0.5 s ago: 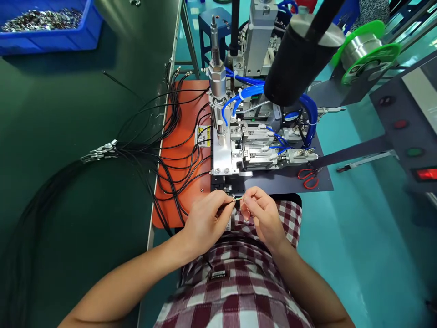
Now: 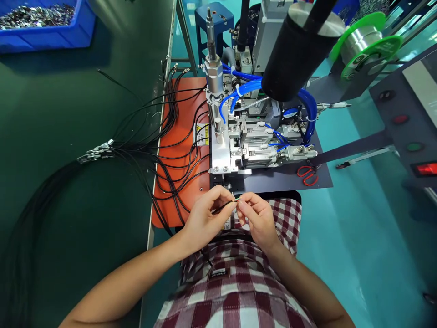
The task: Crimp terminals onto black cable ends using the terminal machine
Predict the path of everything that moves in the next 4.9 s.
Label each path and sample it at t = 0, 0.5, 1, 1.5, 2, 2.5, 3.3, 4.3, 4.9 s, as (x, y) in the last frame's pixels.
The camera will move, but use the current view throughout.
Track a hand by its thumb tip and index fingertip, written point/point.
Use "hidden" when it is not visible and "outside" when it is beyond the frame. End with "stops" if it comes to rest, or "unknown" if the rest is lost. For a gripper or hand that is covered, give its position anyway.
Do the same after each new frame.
black cable: (231, 202) (236, 214) (236, 214) (237, 208) (237, 218) (235, 221) (235, 219) (232, 206) (232, 202)
left hand: (235, 202)/(234, 204) (241, 215)/(246, 222) (240, 216)/(237, 215) (239, 210)/(235, 212) (240, 218)/(239, 221) (235, 221)/(238, 226) (235, 220)/(233, 223) (238, 207)/(240, 202) (237, 203)/(236, 203)
right hand: (239, 202)/(238, 206) (239, 220)/(241, 222) (242, 215)/(243, 221) (245, 207)/(245, 207) (243, 208)/(243, 214) (251, 220)/(243, 220) (239, 226)/(241, 211) (235, 207)/(237, 209) (234, 204)/(236, 208)

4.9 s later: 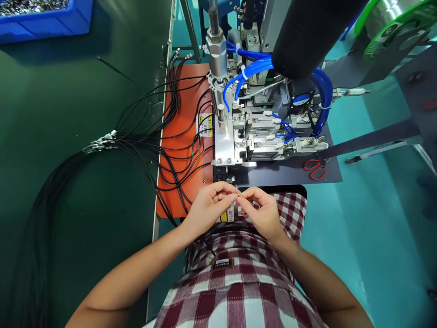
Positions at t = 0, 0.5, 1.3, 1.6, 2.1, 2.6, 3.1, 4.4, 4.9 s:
left hand: (241, 196)/(240, 196) (241, 195)/(239, 197) (240, 199)/(236, 200) (240, 196)/(234, 199) (235, 194)/(231, 197) stops

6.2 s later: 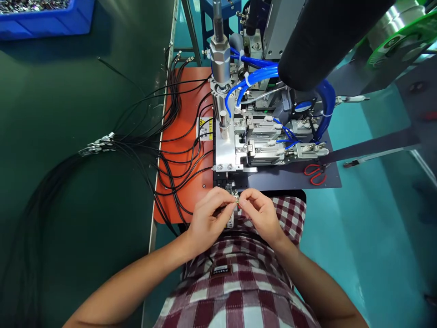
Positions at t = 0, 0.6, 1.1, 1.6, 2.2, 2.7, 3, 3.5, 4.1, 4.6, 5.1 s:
black cable: (234, 202) (225, 184) (229, 184) stops
left hand: (233, 205)/(237, 205) (221, 186)/(225, 185) (218, 187)/(229, 185) (219, 190)/(230, 185) stops
right hand: (239, 199)/(241, 206) (236, 181)/(239, 187) (235, 181)/(238, 186) (237, 182)/(238, 187) (239, 184)/(238, 188) (237, 183)/(238, 186) (236, 181)/(237, 185) (234, 180)/(235, 183) (239, 182)/(240, 187) stops

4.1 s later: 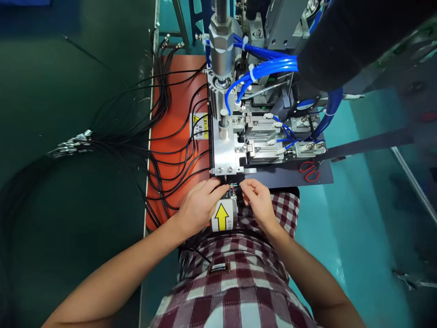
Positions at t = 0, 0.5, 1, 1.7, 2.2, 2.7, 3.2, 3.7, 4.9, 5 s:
black cable: (228, 187) (228, 185) (227, 184) (226, 185) (224, 182) (224, 181) (215, 179) (210, 179) (192, 171) (192, 171)
black cable: hidden hidden hidden hidden hidden hidden hidden hidden (242, 217) (251, 220)
left hand: (222, 191)/(228, 185) (223, 192)/(228, 185) (221, 192)/(228, 185) (218, 196)/(230, 186) (218, 194)/(229, 186) (218, 195)/(230, 186) (212, 203)/(219, 187) (201, 207)/(202, 187) (232, 221)/(239, 215) (241, 223)/(246, 217)
right hand: (238, 182)/(239, 187) (237, 187)/(236, 189) (236, 183)/(236, 188) (234, 179)/(236, 187) (235, 179)/(237, 186) (235, 180)/(236, 187) (235, 180)/(237, 186) (238, 179)/(236, 184) (249, 219)/(248, 206) (251, 223)/(253, 206)

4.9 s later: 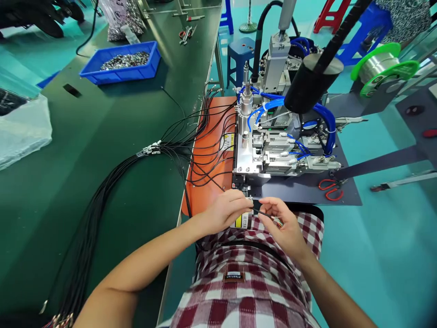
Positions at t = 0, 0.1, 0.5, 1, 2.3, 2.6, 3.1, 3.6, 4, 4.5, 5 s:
black cable: (255, 210) (262, 212) (246, 208) (252, 201) (252, 203) (252, 203) (252, 204) (251, 203) stops
left hand: (246, 208)/(253, 208) (253, 211)/(258, 211) (241, 215)/(246, 209) (253, 204)/(260, 193) (254, 202)/(252, 204) (254, 201)/(252, 204) (254, 202)/(252, 206) stops
right hand: (261, 214)/(260, 202) (262, 217)/(264, 201) (254, 207)/(253, 205) (262, 199)/(261, 200) (257, 200)/(256, 202) (256, 201)/(257, 203) (256, 201)/(257, 207) (258, 198)/(257, 203) (253, 201)/(255, 206) stops

